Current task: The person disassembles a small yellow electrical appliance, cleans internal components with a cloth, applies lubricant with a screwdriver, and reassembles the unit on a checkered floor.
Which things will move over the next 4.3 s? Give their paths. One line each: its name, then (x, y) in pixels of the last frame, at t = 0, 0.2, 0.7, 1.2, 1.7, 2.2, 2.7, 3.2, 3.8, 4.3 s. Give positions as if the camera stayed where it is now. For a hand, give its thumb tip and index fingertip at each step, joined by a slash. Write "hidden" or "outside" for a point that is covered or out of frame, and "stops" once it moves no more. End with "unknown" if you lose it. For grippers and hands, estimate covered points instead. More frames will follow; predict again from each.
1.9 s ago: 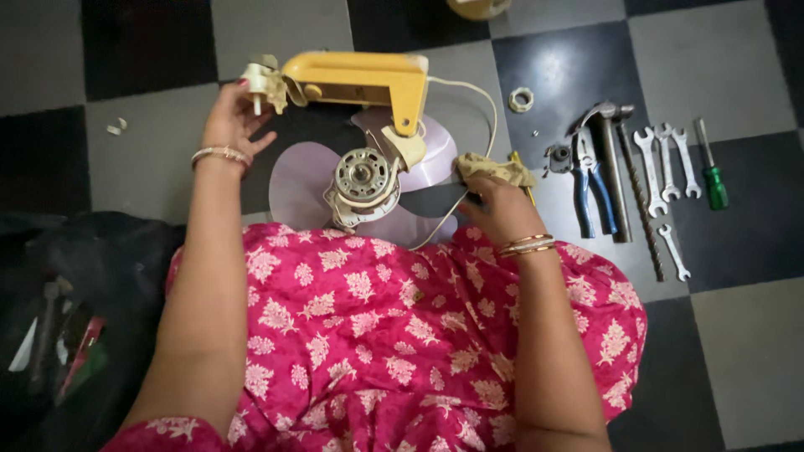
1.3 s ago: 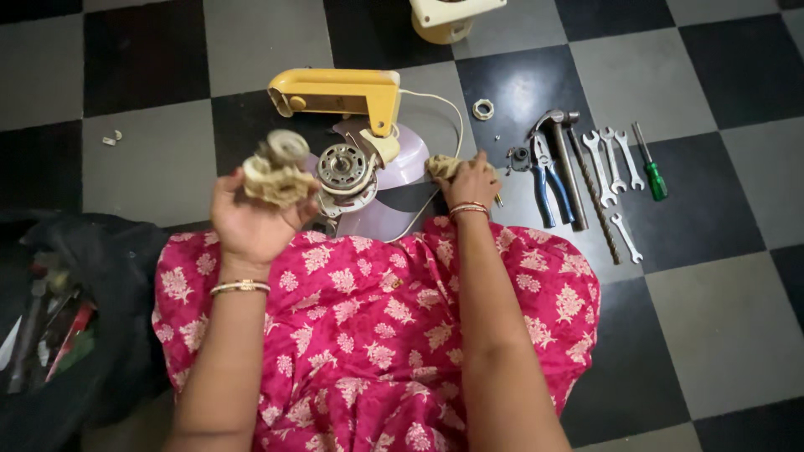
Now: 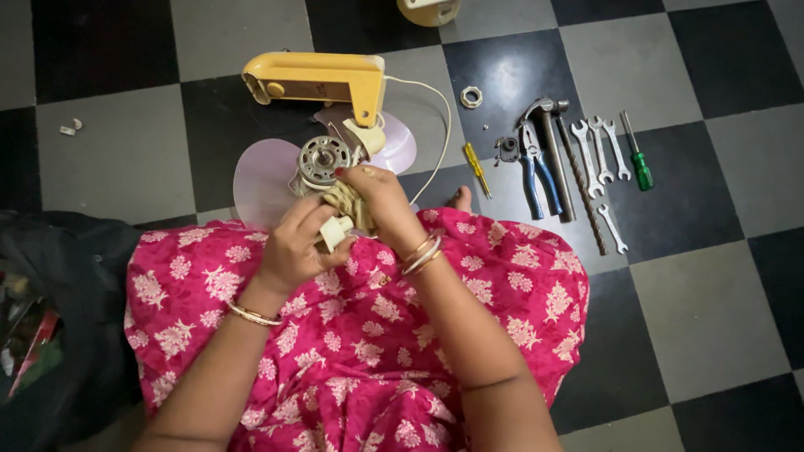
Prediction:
cream plastic gearbox assembly: (335, 229) (309, 208) (274, 211) (287, 214) (286, 205) (292, 210) (311, 192) (315, 190) (309, 170) (317, 176)
crumpled beige cloth: (350, 202) (347, 189) (338, 217) (344, 207) (345, 201) (347, 218) (364, 205) (368, 197) (320, 233) (316, 230)
left hand: (352, 242)/(332, 208) (304, 215)/(319, 197) (216, 172)/(274, 183) (211, 184)/(284, 177) (227, 204)/(271, 177) (230, 184)/(294, 177) (297, 223)/(261, 152) (310, 224)/(233, 145) (293, 200)/(261, 168) (277, 198)/(261, 175)
right hand: (341, 169)/(337, 182) (330, 172)/(331, 180) (312, 229)/(299, 172) (324, 230)/(307, 187) (315, 219)/(312, 181) (332, 217)/(311, 177) (360, 191)/(335, 157) (360, 188)/(348, 163) (313, 202)/(304, 183) (322, 199)/(311, 180)

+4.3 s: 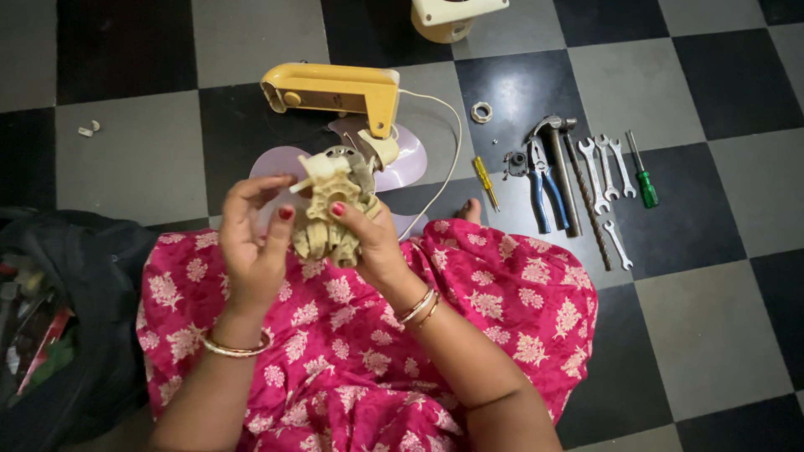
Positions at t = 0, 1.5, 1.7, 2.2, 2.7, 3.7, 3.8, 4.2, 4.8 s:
cream plastic gearbox assembly: (334, 186) (321, 190) (322, 190) (326, 186) (322, 190) stops
left hand: (295, 206)/(282, 184) (282, 201)/(277, 189) (279, 200)/(281, 193) (277, 197)/(274, 188) (283, 197)/(275, 186) (280, 196)/(275, 189) (281, 195)/(276, 189) (281, 195)/(280, 191) (272, 192)/(288, 194)
right hand: (338, 208)/(326, 189) (325, 217)/(323, 189) (324, 217)/(322, 189) (329, 213)/(326, 186) (320, 221)/(320, 190) (318, 225)/(320, 193) (319, 225)/(319, 193) (321, 220)/(322, 187) (325, 217)/(324, 185)

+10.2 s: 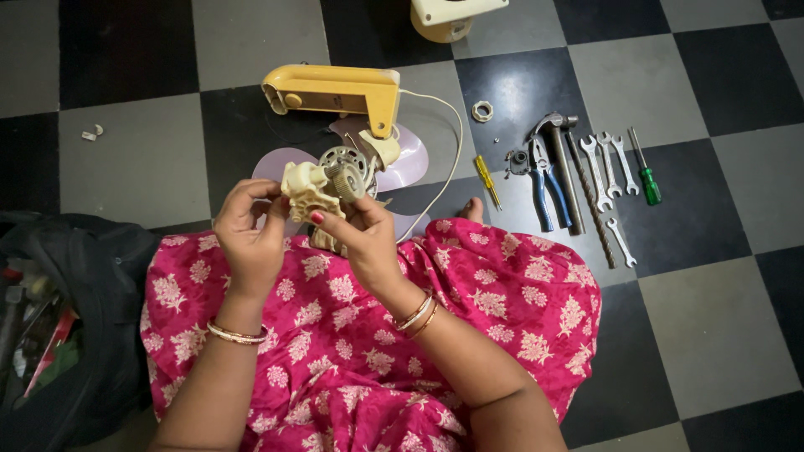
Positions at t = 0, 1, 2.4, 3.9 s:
cream plastic gearbox assembly: (318, 190) (295, 196) (282, 187) (260, 187)
yellow screwdriver: (487, 181) (487, 181) (466, 158) (280, 195)
left hand: (285, 195)/(281, 187) (270, 191)/(272, 180) (288, 208)/(272, 166) (226, 188)/(284, 178)
right hand: (321, 219)/(323, 186) (307, 231)/(330, 162) (469, 163)/(477, 156) (315, 222)/(302, 198)

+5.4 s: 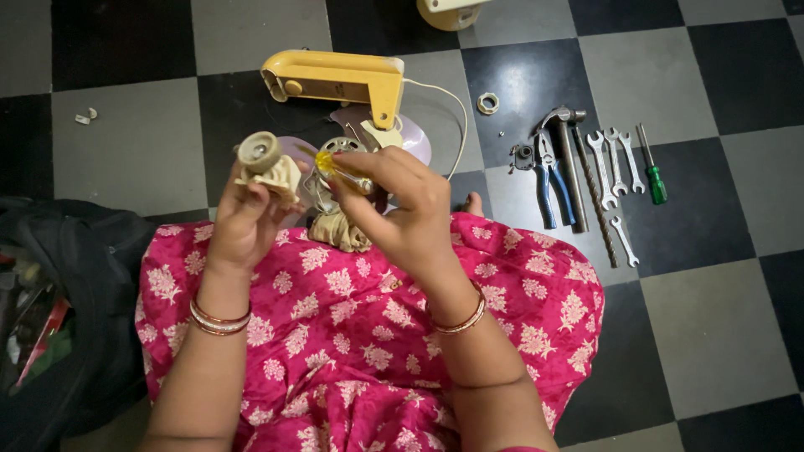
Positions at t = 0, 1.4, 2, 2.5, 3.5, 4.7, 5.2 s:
cream plastic gearbox assembly: (266, 167) (276, 161) (279, 161) (277, 159) (268, 153) (213, 147) (238, 146)
yellow screwdriver: (332, 166) (311, 176) (325, 174) (323, 173) (274, 190) (272, 189) (314, 161)
left hand: (256, 185)/(271, 149) (296, 185)/(266, 147) (299, 183)/(267, 145) (295, 180)/(265, 145) (290, 191)/(253, 143) (254, 169)/(187, 137) (271, 170)/(245, 147)
right hand: (332, 186)/(334, 161) (312, 195)/(313, 169) (336, 180)/(339, 158) (337, 173)/(340, 157) (293, 219)/(286, 189) (300, 196)/(295, 203) (335, 170)/(329, 152)

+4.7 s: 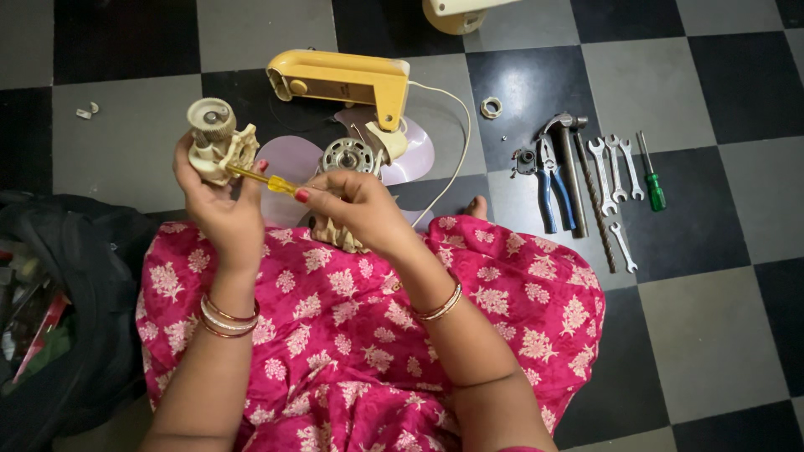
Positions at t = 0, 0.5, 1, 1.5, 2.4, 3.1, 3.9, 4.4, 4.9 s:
cream plastic gearbox assembly: (220, 142) (245, 141) (238, 141) (250, 144) (226, 143) (255, 165) stops
yellow screwdriver: (279, 185) (324, 157) (310, 161) (308, 157) (300, 155) (321, 175) (321, 175) (331, 161) (341, 151)
left hand: (261, 165)/(195, 131) (277, 166)/(251, 143) (267, 168)/(228, 131) (278, 171)/(234, 130) (263, 166)/(211, 132) (282, 168)/(248, 136) stops
right hand: (306, 192)/(301, 199) (343, 167)/(339, 148) (326, 186)/(324, 159) (331, 186)/(313, 158) (321, 180)/(330, 156) (325, 191)/(332, 166) (327, 188)/(335, 166) (349, 168)/(347, 150) (363, 154)/(359, 138)

